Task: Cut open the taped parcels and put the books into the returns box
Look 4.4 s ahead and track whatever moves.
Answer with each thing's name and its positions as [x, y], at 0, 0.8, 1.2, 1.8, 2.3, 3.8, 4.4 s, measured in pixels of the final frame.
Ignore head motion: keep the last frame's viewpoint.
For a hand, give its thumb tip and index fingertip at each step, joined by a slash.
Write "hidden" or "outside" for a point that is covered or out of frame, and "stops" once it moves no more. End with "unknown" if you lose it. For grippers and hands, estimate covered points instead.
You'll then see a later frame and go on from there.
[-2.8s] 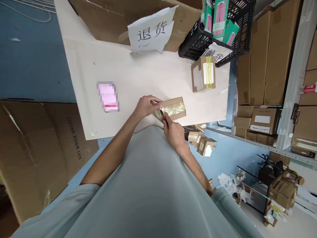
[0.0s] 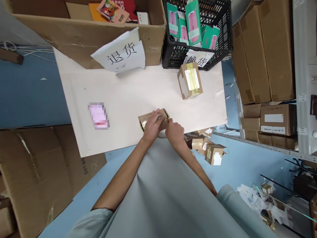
small oblong cardboard parcel with yellow tape: [154, 121] [150, 126] [139, 131] [148, 125] [154, 123] stops
red and black utility knife: [168, 118] [183, 118] [178, 117] stops
left hand: [164, 120]/[167, 119] [156, 125]/[160, 123] [134, 138]/[137, 129] [127, 133]/[129, 127] [142, 130]/[139, 128] [135, 125]/[137, 118] [146, 121]/[150, 120]
right hand: [172, 127]/[171, 123] [183, 121]/[185, 115] [179, 122]/[181, 114] [164, 119]/[163, 118] [168, 121]/[167, 123] [174, 115]/[170, 112] [161, 119]/[153, 113]

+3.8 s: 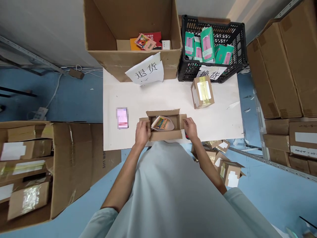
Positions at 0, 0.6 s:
left hand: [149, 127]/[151, 122] [158, 125]/[162, 125]
right hand: [184, 122]/[181, 119] [172, 125]/[165, 118]

